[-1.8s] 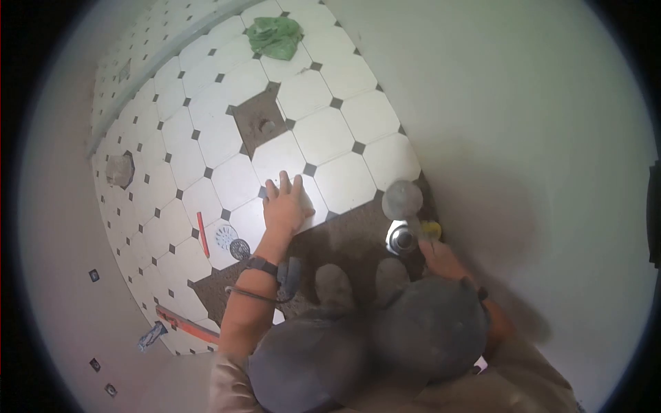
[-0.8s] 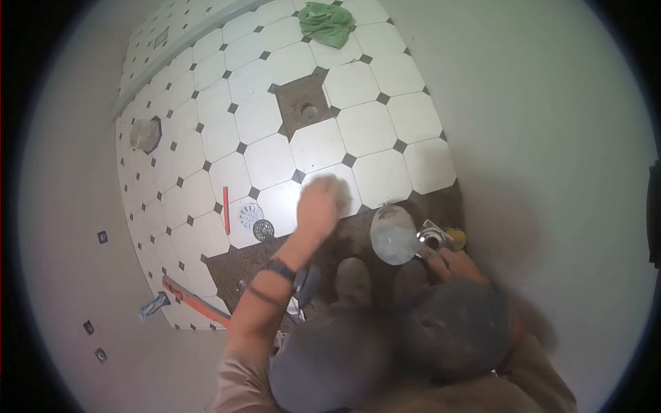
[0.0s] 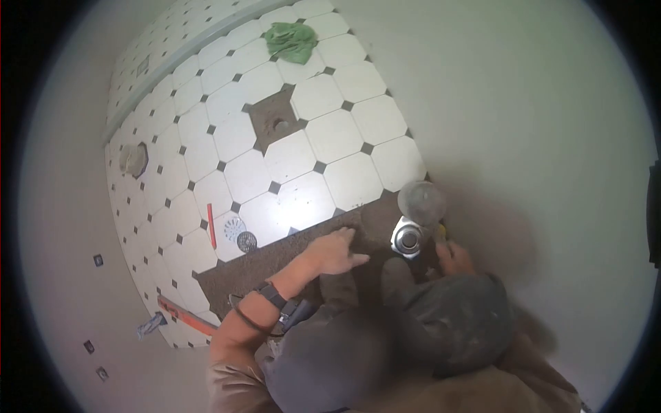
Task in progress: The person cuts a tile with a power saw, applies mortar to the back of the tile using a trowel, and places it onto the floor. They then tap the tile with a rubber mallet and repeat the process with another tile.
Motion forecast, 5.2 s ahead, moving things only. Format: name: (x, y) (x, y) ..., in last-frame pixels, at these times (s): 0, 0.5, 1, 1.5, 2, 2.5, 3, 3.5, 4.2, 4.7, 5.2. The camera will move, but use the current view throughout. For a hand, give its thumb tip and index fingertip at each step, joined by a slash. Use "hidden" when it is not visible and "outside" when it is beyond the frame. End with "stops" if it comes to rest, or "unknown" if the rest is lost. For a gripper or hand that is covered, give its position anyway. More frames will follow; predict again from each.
grey rubber mallet with wooden handle: (426, 212) (450, 237) (453, 243) (424, 189) (360, 133) (340, 140) (318, 150) (332, 136) (337, 133) (346, 120) (354, 128)
left hand: (367, 261)/(350, 225) (404, 255)/(389, 213) (425, 224)/(415, 192) (352, 200)/(346, 181) (318, 200)/(303, 168) (291, 205)/(276, 170) (282, 204)/(274, 167) (283, 206)/(275, 169) (284, 206)/(275, 169) (284, 206)/(270, 169) (265, 215)/(262, 216)
right hand: (437, 249)/(442, 250) (452, 274)/(458, 263) (451, 291)/(462, 276) (435, 236)/(437, 236) (379, 165)/(383, 180) (362, 168)/(370, 185) (343, 173)/(351, 179) (355, 167)/(361, 180) (360, 159)/(364, 177) (363, 147)/(366, 166) (377, 166)/(386, 172)

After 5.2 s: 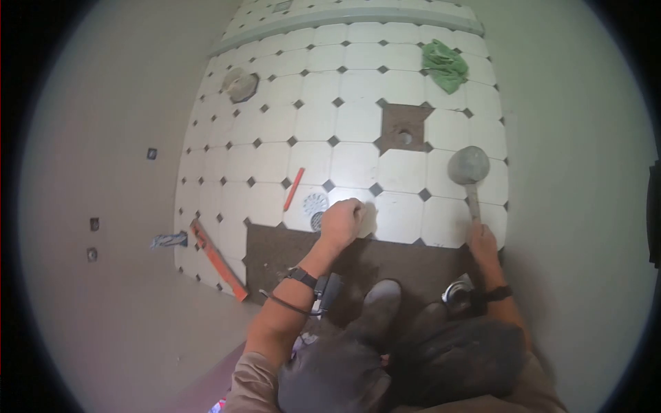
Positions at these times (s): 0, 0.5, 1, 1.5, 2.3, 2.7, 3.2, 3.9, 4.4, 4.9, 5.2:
grey rubber mallet with wooden handle: (470, 178) (472, 174) (470, 172) (485, 179) (487, 182) (486, 183) (486, 185) stops
cut white tile piece with ribbed beige back: (314, 291) (314, 291) (314, 291) (314, 291) (314, 291) (307, 295) (306, 281) (383, 179) (419, 159) (402, 114) hidden
left hand: (363, 211)/(357, 210) (287, 235)/(284, 237) (307, 230)/(301, 234) (291, 229)/(288, 231) (293, 271)/(282, 274) (312, 287)/(301, 292) (299, 255)/(303, 253) (367, 163)/(385, 168) (388, 163)/(404, 167) (299, 200)/(344, 207) outside
right hand: (473, 221)/(474, 229) (482, 226)/(487, 231) (485, 228)/(487, 232) (485, 228)/(480, 241) (486, 234)/(496, 230) (483, 225)/(493, 220) (489, 229)/(491, 227) (490, 244)/(490, 244) (492, 234)/(489, 237) (549, 291)/(538, 298) unknown

